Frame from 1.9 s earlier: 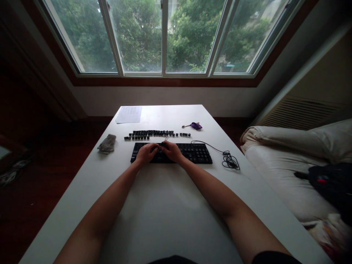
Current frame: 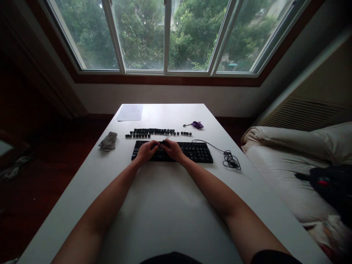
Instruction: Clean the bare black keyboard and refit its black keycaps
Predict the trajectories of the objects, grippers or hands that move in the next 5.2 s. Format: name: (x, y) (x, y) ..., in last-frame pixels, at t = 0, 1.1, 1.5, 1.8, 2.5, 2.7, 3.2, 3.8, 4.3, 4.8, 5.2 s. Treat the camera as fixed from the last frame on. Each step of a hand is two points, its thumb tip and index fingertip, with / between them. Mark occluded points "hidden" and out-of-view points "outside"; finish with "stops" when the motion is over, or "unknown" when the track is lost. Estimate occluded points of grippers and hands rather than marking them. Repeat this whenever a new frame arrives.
black-handled wire keycap puller: (165, 142) (164, 142) (165, 142) (165, 141) (166, 141) (166, 142) (166, 140) (173, 135) stops
right hand: (162, 146)/(163, 146) (162, 146)/(163, 146) (162, 146)/(163, 145) (162, 146)/(163, 146) (163, 145)/(163, 145) (163, 145)/(164, 145) (163, 145)/(163, 145) (172, 136)/(171, 138) stops

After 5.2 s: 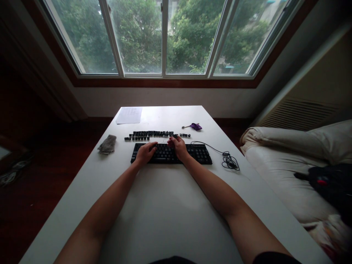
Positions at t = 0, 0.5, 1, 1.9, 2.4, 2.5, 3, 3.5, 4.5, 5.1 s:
black-handled wire keycap puller: (174, 136) (173, 136) (174, 136) (175, 137) (174, 137) (174, 137) (174, 137) (172, 138) (167, 142) (170, 142)
left hand: (156, 148)/(158, 143) (155, 146)/(157, 142) (149, 140)/(149, 136) (152, 139)/(153, 137) (152, 139)/(153, 137) (152, 139)/(153, 137) (152, 139)/(152, 136) (158, 145)/(159, 144) (159, 149)/(160, 148) (157, 148)/(158, 148)

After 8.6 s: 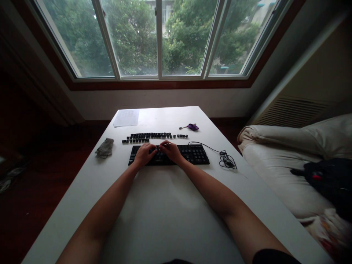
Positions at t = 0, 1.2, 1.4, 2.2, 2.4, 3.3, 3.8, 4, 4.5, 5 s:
black keycap: (157, 147) (158, 147) (158, 148) (156, 147) (156, 147) (150, 143) (151, 139) stops
left hand: (156, 151)/(156, 149) (156, 153)/(158, 149) (156, 152)/(158, 148) (155, 149)/(157, 148) (155, 150)/(157, 147) (150, 145)/(151, 142) (151, 141)/(152, 139) stops

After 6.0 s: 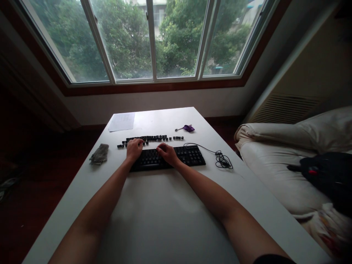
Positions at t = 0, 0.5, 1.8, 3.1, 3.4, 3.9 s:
black-handled wire keycap puller: (160, 149) (161, 145) (163, 141) (160, 146) (162, 144) (157, 146)
left hand: (141, 144)/(144, 143) (148, 155)/(148, 153) (156, 166)/(155, 156) (150, 165)/(149, 156) (149, 164)/(149, 156) (150, 157)/(149, 152)
right hand: (158, 149)/(158, 149) (159, 147)/(158, 143) (163, 143)/(162, 142) (159, 148)/(159, 148) (161, 145)/(162, 146) (158, 148)/(159, 148)

